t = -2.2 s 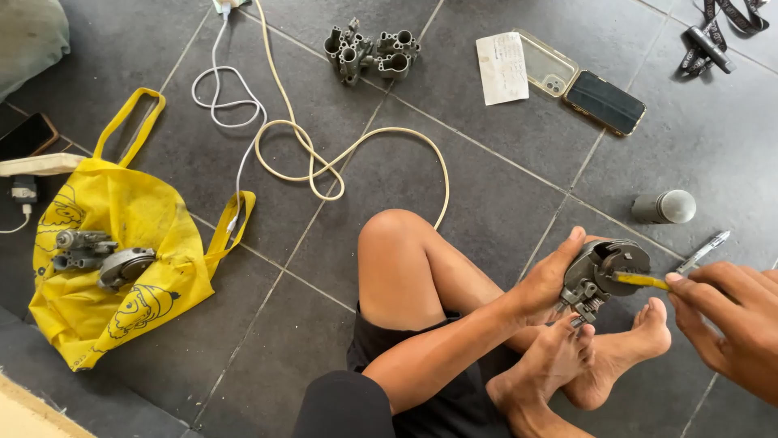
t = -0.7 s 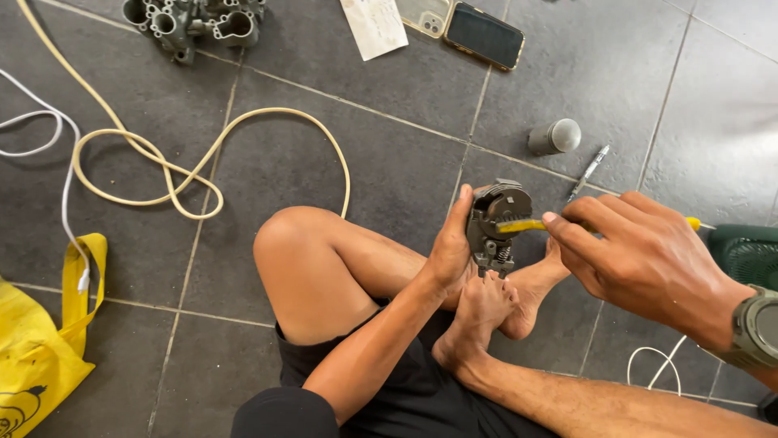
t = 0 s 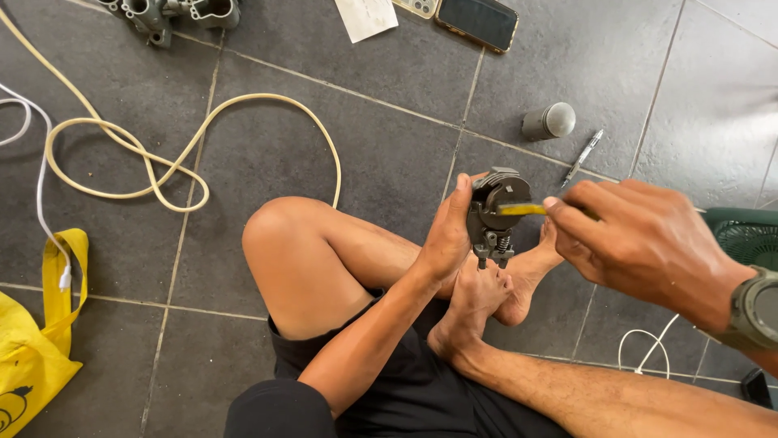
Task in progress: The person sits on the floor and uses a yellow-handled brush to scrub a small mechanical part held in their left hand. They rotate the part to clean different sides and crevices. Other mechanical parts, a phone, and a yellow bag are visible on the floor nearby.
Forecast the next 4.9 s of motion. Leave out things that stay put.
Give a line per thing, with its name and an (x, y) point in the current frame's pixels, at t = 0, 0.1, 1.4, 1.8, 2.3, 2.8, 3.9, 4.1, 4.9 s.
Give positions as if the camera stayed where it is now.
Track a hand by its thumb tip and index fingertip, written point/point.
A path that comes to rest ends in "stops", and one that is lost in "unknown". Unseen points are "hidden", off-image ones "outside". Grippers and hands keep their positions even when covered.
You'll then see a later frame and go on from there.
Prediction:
round grey metal mechanical part with spring: (497, 214) (498, 212) (494, 217) (495, 223) (495, 235) (498, 230) (499, 231) (500, 231) (493, 233)
yellow-handled brush: (565, 211) (569, 209) (602, 189) (587, 203) (576, 212) (584, 209) (572, 215) (586, 202) (568, 225)
left hand: (462, 174)/(509, 179) (468, 175)/(512, 178) (469, 192)/(503, 161) (477, 191)/(515, 189) (475, 184)/(521, 206) (478, 184)/(526, 201) (482, 183)/(533, 204) (476, 181)/(524, 206) (471, 181)/(520, 203)
right hand: (553, 220)/(562, 213) (554, 220)/(569, 215) (575, 205)/(567, 198) (563, 216)/(553, 212) (556, 227)/(545, 222) (559, 222)/(551, 213) (552, 228)/(542, 223) (570, 216)/(559, 205) (547, 240)/(539, 231)

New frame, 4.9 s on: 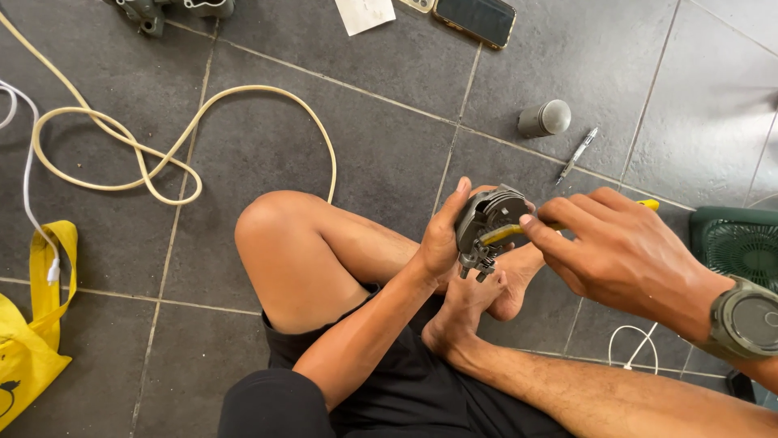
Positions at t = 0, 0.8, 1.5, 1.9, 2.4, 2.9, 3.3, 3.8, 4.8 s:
round grey metal mechanical part with spring: (489, 229) (483, 227) (481, 226) (480, 226) (478, 222) (479, 223) (477, 221) (470, 207) (475, 198)
yellow-handled brush: (563, 221) (571, 214) (570, 226) (575, 224) (574, 212) (575, 220) (590, 206) (583, 197) (575, 192)
left hand: (468, 177)/(516, 200) (459, 173)/(515, 198) (454, 172)/(517, 204) (454, 172)/(517, 201) (457, 171)/(513, 192) (458, 171)/(516, 194) (454, 172)/(516, 197) (450, 169)/(510, 181) (453, 166)/(507, 177)
right hand: (542, 236)/(534, 227) (555, 218)/(559, 211) (547, 233)/(552, 226) (549, 226)/(567, 233) (555, 216)/(564, 213) (554, 224)/(560, 218) (572, 207)/(571, 201) (567, 204)/(567, 190) (571, 200)/(568, 184)

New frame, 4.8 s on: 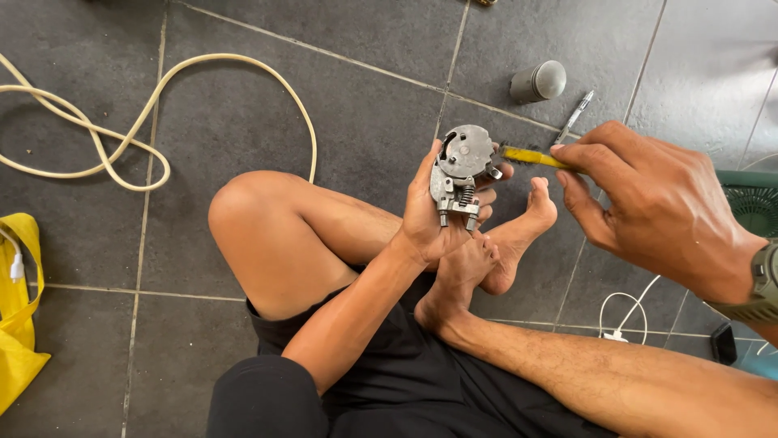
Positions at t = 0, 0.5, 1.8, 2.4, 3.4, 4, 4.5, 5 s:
round grey metal mechanical part with spring: (463, 172) (465, 172) (469, 182) (470, 184) (473, 192) stops
yellow-handled brush: (569, 162) (580, 167) (561, 193) (562, 183) (567, 202) (572, 194) (589, 199) (572, 190)
left hand: (439, 138)/(497, 147) (435, 136)/(494, 148) (453, 141)/(510, 153) (458, 144)/(514, 157) (462, 148)/(522, 167) stops
right hand: (564, 171)/(562, 153) (570, 175)/(572, 157) (544, 208)/(512, 173) (546, 206)/(511, 165) (550, 218)/(512, 201) (561, 207)/(512, 179) (576, 212)/(558, 230) (567, 206)/(516, 179)

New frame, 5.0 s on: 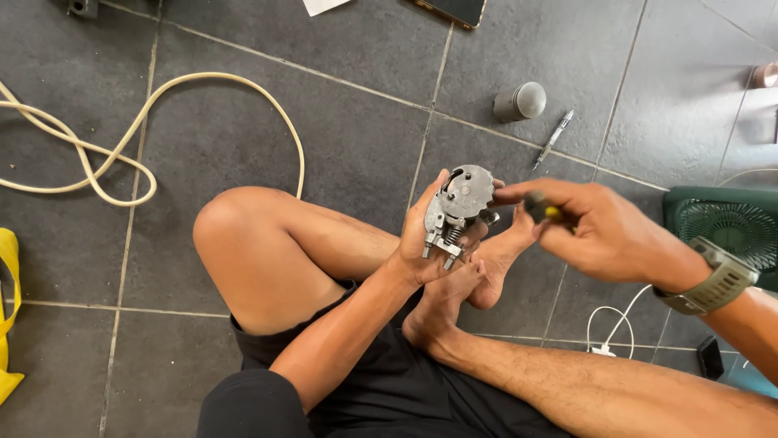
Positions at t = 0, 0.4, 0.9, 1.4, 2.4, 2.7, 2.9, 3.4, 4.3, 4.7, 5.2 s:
round grey metal mechanical part with spring: (459, 211) (470, 216) (476, 227) (471, 219) (473, 229) (470, 219) (464, 221) (421, 239) (468, 264) (467, 271) (458, 253)
yellow-handled brush: (551, 212) (551, 199) (596, 178) (577, 194) (576, 200) (576, 195) (583, 188) (558, 208) (482, 212) (472, 229) (479, 232)
left hand: (447, 170)/(501, 186) (440, 173)/(496, 193) (450, 181)/(501, 197) (442, 170)/(508, 206) (438, 177)/(500, 194) (435, 177)/(489, 187) (436, 177)/(475, 187) (392, 174)/(438, 216) (436, 191)/(491, 253) (450, 191)/(502, 248) (446, 182)/(496, 233)
right hand: (546, 227)/(497, 201) (537, 223)/(552, 193) (556, 190)/(560, 183) (542, 208)/(542, 199) (531, 225)/(541, 214) (523, 220)/(542, 214) (529, 211)/(547, 201) (512, 230)/(525, 219) (458, 234)/(456, 216) (476, 243)/(462, 240) (487, 220)/(449, 184)

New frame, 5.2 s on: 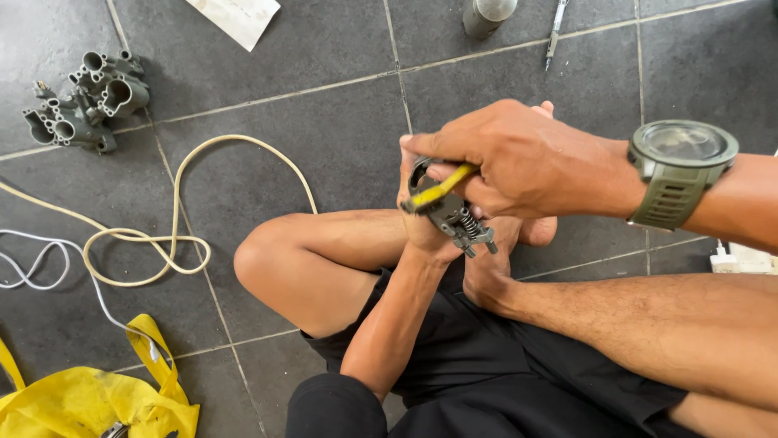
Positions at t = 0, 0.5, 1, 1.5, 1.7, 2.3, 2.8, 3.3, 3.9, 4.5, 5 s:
round grey metal mechanical part with spring: (446, 209) (416, 201) (423, 200) (421, 198) (426, 192) (435, 178) (437, 175) (437, 175) (434, 175) (403, 150) (412, 144)
yellow-handled brush: (452, 181) (466, 122) (464, 142) (476, 128) (496, 106) (497, 117) (497, 118) (495, 120) (496, 124) (474, 126) (487, 113)
left hand: (409, 142)/(474, 174) (390, 141)/(453, 180) (392, 142)/(452, 174) (381, 140)/(448, 174) (375, 142)/(450, 168) (380, 139)/(431, 161) (383, 140)/(444, 139) (383, 140)/(440, 137) (383, 140)/(437, 135) (348, 156)/(396, 115) (354, 166)/(390, 111)
right hand: (454, 166)/(401, 147) (447, 164)/(441, 109) (454, 171)/(435, 142) (452, 176)/(443, 125) (476, 154)/(470, 110) (473, 130)/(468, 108) (471, 139)/(466, 114) (473, 137)/(465, 113) (475, 138)/(467, 114) (459, 149)/(462, 148) (477, 132)/(478, 134)

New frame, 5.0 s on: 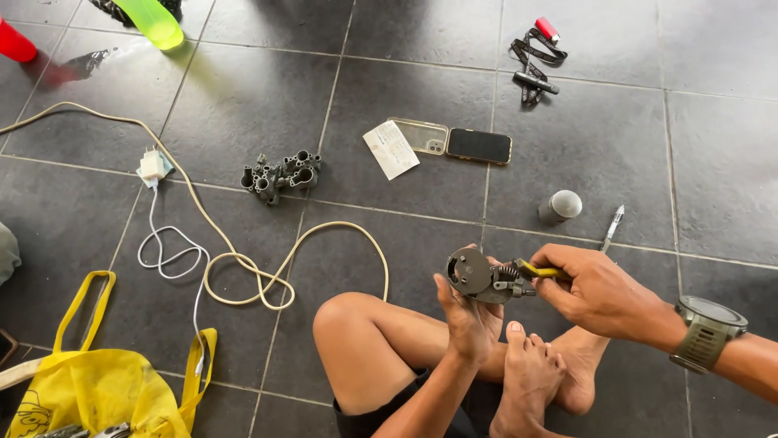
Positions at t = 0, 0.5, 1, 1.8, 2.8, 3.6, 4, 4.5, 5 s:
yellow-handled brush: (547, 271) (552, 267) (554, 268) (569, 278) (556, 295) (573, 289) (573, 287) (575, 283) (580, 267)
left hand: (436, 275)/(474, 248) (452, 277)/(485, 247) (455, 276)/(483, 247) (464, 275)/(494, 258) (456, 266)/(487, 257) (453, 265)/(494, 257) (451, 266)/(494, 255) (452, 270)/(489, 254) (450, 271)/(488, 254)
right hand: (537, 282)/(537, 284) (549, 279)/(547, 276) (555, 279)/(542, 280) (564, 286)/(574, 290) (542, 300)/(547, 302) (541, 293)/(547, 289) (541, 294)/(539, 284) (537, 292)/(536, 276) (545, 276)/(537, 257)

